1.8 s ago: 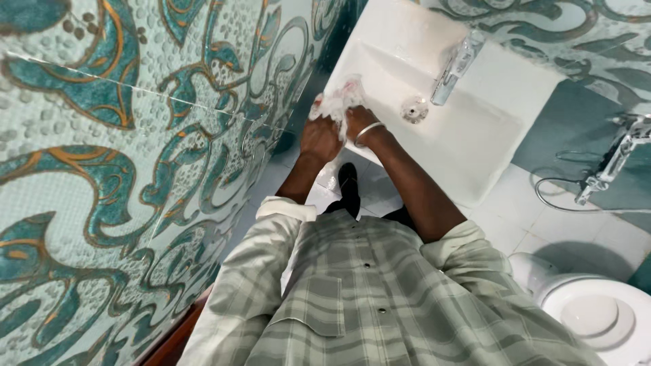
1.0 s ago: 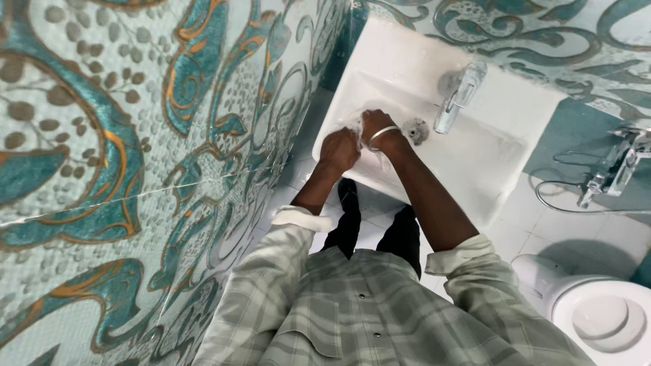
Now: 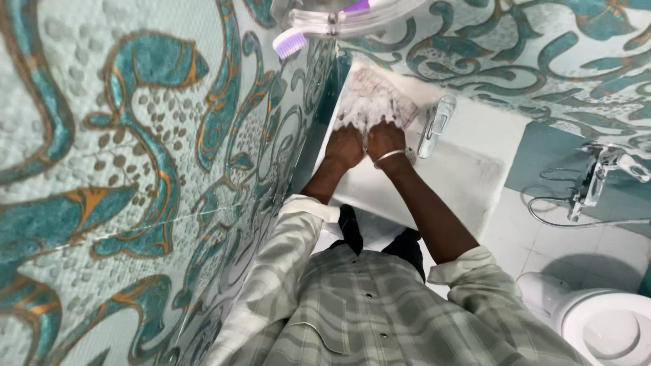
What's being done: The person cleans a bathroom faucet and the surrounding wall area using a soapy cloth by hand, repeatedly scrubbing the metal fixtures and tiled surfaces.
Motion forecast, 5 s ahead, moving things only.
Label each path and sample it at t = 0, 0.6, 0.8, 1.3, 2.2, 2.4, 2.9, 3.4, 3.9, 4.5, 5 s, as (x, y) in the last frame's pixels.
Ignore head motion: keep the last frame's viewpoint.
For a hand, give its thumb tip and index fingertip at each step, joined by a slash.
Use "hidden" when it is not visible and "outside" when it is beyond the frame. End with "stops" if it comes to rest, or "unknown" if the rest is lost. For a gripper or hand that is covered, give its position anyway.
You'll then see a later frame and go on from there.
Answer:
soapy pink checked cloth: (376, 100) (371, 102) (373, 75) (377, 74) (399, 96) (398, 111) (393, 115) (388, 117) (383, 144) (376, 160) (392, 170)
left hand: (359, 139)/(355, 134) (355, 145)/(352, 134) (358, 117)/(355, 110) (363, 115)/(360, 109) (381, 134)/(376, 125) (384, 151)/(376, 143) (376, 145)/(370, 141) (370, 146)/(368, 133) (363, 173)/(360, 165) (365, 198)/(361, 189) (385, 195)/(384, 185)
right hand: (369, 134)/(375, 133) (373, 136)/(377, 133) (375, 113)/(378, 110) (379, 110)/(383, 110) (393, 124)/(400, 119) (391, 132)/(397, 129) (389, 138)/(394, 137) (388, 140)/(391, 139) (382, 170)/(387, 172) (381, 183)/(385, 180) (396, 187)/(398, 183)

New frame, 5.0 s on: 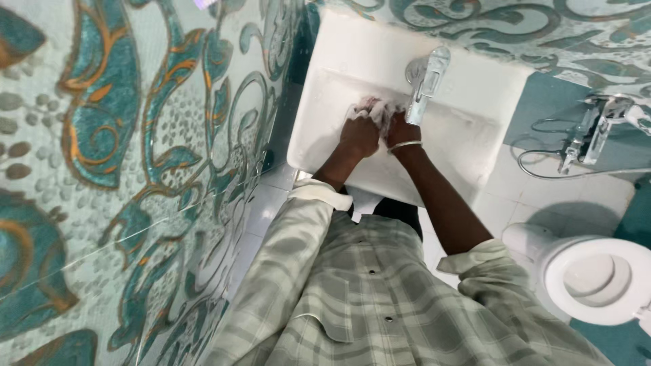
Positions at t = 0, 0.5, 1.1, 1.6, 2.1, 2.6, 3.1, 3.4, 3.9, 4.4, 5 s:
soapy pink checked cloth: (376, 111) (379, 121) (378, 137) (376, 142) (378, 144) (387, 168) (464, 150) (476, 119) (465, 134) (435, 181) (382, 153)
left hand: (370, 138)/(369, 128) (381, 145)/(384, 127) (371, 157)/(369, 155) (373, 159)/(368, 156) (375, 178)/(366, 169) (378, 190)/(371, 180) (455, 206)/(445, 192) (475, 172)/(460, 163) (467, 183)/(457, 173) (413, 191)/(408, 184) (401, 161)/(377, 148)
right hand: (382, 129)/(384, 125) (396, 135)/(400, 127) (386, 148)/(391, 149) (389, 155)/(391, 149) (391, 161)/(392, 155) (399, 180)/(402, 167) (467, 179)/(471, 173) (476, 146)/(478, 130) (468, 163)/(472, 151) (446, 215)/(455, 199) (397, 172)/(400, 161)

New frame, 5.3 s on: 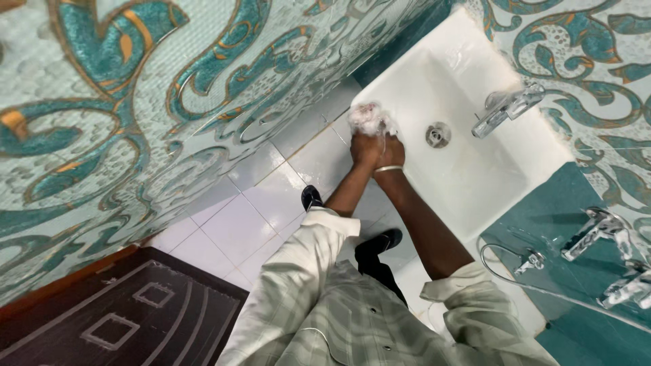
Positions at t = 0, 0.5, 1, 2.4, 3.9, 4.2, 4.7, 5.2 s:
soapy pink checked cloth: (370, 118) (402, 198) (361, 121) (363, 125) (462, 238) (494, 245) (463, 210) (456, 198)
left hand: (384, 126)/(370, 133) (411, 207)/(398, 203) (381, 134)/(372, 134) (367, 139)/(350, 123) (455, 243)/(445, 238) (483, 262)/(477, 246) (446, 212)/(435, 202) (473, 234)/(455, 222)
right hand: (370, 142)/(377, 141) (393, 214)/(397, 206) (365, 154)/(370, 151) (362, 155)/(365, 144) (464, 262)/(466, 240) (493, 264)/(505, 245) (442, 231)/(454, 222) (437, 205)/(453, 203)

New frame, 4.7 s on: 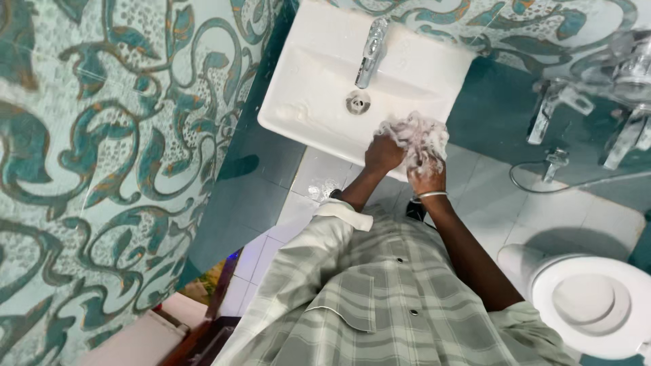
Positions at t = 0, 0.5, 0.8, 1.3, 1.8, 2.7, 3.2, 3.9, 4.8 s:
soapy pink checked cloth: (416, 136) (410, 130) (423, 113) (424, 110) (408, 113) (407, 126) (412, 115) (418, 123) (416, 88)
left hand: (404, 147)/(392, 146) (437, 151)/(420, 151) (445, 131)/(424, 134) (430, 124)/(413, 121) (413, 126)/(403, 121) (404, 143)/(392, 142) (396, 144)/(390, 144) (395, 129)/(397, 124) (411, 118)/(404, 124)
right hand: (410, 166)/(414, 151) (402, 147)/(416, 136) (415, 130)/(420, 135) (411, 115)/(420, 111) (398, 127)/(411, 115) (404, 145)/(417, 130) (409, 127)/(421, 115) (414, 140)/(410, 123) (421, 121)/(423, 106)

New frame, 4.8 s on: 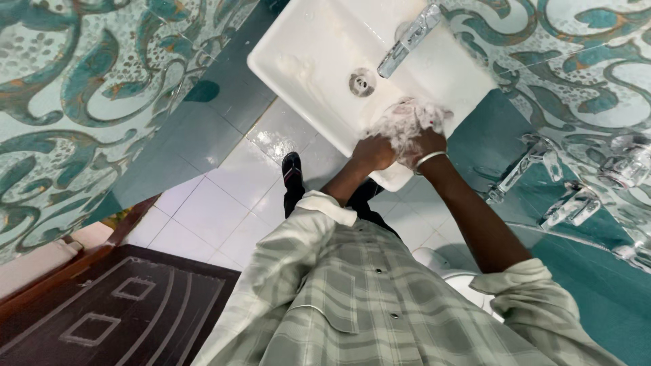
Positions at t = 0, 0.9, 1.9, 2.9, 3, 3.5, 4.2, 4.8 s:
soapy pink checked cloth: (409, 121) (341, 63) (357, 72) outside outside outside (345, 33) (380, 106)
left hand: (392, 149)/(384, 151) (321, 96)/(319, 88) (344, 108)/(337, 97) (366, 29)/(365, 14) (365, 35)/(365, 24) (343, 43)/(332, 33) (350, 56)/(340, 50) (366, 135)/(364, 131)
right hand: (401, 155)/(408, 140) (339, 85)/(342, 74) (356, 86)/(369, 56) (388, 6)/outside (385, 8)/outside (328, 27)/(338, 1) (345, 62)/(349, 41) (371, 119)/(382, 108)

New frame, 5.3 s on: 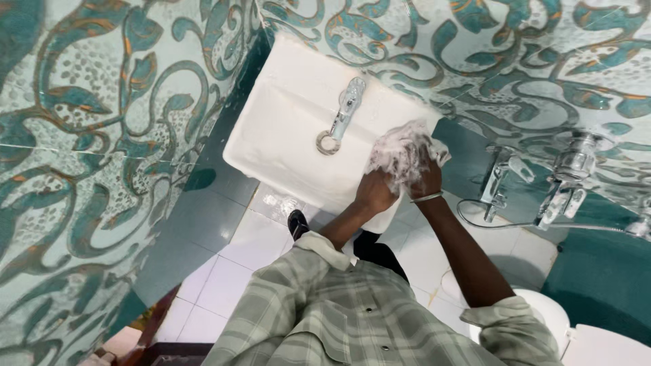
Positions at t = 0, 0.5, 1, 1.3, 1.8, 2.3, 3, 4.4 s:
soapy pink checked cloth: (404, 151) (391, 88) (397, 85) (418, 101) (411, 156) (384, 157) (272, 172) (361, 175)
left hand: (397, 194)/(391, 177) (401, 125)/(388, 116) (424, 124)/(405, 118) (430, 141)/(413, 124) (421, 189)/(411, 170) (381, 219)/(371, 200) (279, 224)/(280, 206) (346, 184)/(337, 170)
right hand: (404, 164)/(406, 146) (394, 98)/(394, 78) (407, 104)/(406, 84) (413, 123)/(413, 102) (392, 156)/(401, 140) (378, 181)/(385, 161) (289, 201)/(284, 186) (378, 171)/(369, 146)

